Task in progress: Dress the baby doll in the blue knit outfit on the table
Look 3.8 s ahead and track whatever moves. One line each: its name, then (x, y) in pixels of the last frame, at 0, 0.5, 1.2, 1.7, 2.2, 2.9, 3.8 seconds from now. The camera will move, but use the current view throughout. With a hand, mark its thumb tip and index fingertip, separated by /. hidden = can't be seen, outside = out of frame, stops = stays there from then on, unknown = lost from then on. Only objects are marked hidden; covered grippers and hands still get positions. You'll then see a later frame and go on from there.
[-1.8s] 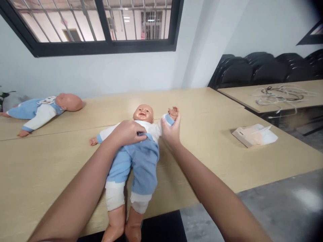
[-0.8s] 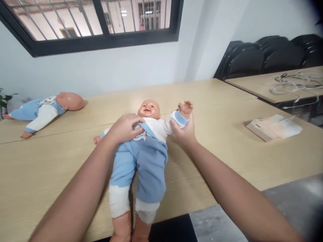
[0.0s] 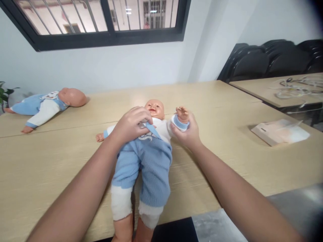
baby doll in blue and white outfit: (147, 145) (147, 146) (147, 152) stops
left hand: (151, 125)/(152, 124) (155, 122)/(153, 125) (159, 141)/(164, 131) (159, 140)/(159, 130) (159, 139)/(156, 131) (156, 137)/(151, 133) (160, 142)/(153, 135)
right hand: (171, 124)/(176, 111) (161, 137)/(154, 127) (168, 124)/(164, 129) (164, 134)/(164, 128) (170, 131)/(169, 135) (176, 128)/(179, 127) (171, 129)/(166, 122)

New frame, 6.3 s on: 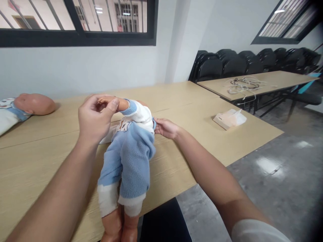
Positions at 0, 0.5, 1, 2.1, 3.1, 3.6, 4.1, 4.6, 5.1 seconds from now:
baby doll in blue and white outfit: (132, 143) (132, 142) (133, 142) (136, 138) (129, 147) (121, 154) (116, 157) (120, 156) (126, 152)
right hand: (152, 118)/(150, 123) (152, 129)/(152, 132) (155, 126)/(152, 126) unknown

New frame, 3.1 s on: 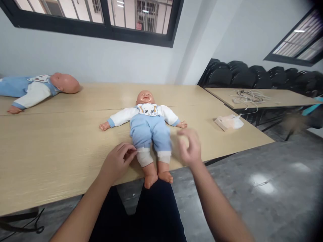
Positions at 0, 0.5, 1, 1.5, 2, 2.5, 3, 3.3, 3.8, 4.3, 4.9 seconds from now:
baby doll in blue and white outfit: (147, 124) (143, 126) (141, 126) (143, 127) (146, 126) (148, 125) (150, 126) (150, 127) (149, 127) (148, 126) (147, 121)
left hand: (136, 151)/(135, 151) (133, 153)/(135, 153) (134, 159)/(134, 158) (134, 163)/(130, 167) (128, 158)/(129, 159) (161, 155)/(160, 157) (162, 158)/(159, 162) (156, 156)/(156, 159) (159, 159)/(155, 166) (158, 153)/(158, 157) (133, 127)/(133, 123)
right hand: (176, 140)/(172, 131) (147, 179)/(142, 172) (146, 177)/(148, 169) (139, 177)/(143, 170) (143, 185)/(148, 175) (164, 180)/(169, 173) (165, 181)/(169, 173) (169, 179)/(175, 171) (171, 174)/(177, 164) (159, 176)/(162, 167) (166, 167)/(164, 159)

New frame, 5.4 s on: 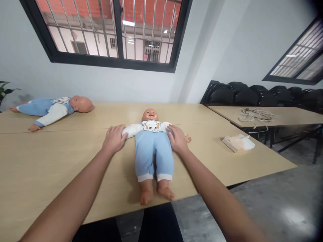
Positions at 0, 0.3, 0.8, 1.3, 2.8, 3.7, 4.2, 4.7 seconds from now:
baby doll in blue and white outfit: (152, 140) (153, 139) (153, 140) (153, 140) (150, 138) (168, 123) (186, 113) (195, 109)
left hand: (129, 133)/(128, 126) (147, 129)/(151, 122) (122, 125)/(122, 124) (129, 127)/(129, 123) (118, 121)/(119, 123) (105, 121)/(109, 122) unknown
right hand: (169, 132)/(166, 127) (158, 131)/(154, 125) (169, 133)/(170, 128) (170, 133)/(169, 127) (153, 136)/(149, 128) (159, 119)/(160, 115) (179, 109)/(181, 108) (187, 107)/(193, 109)

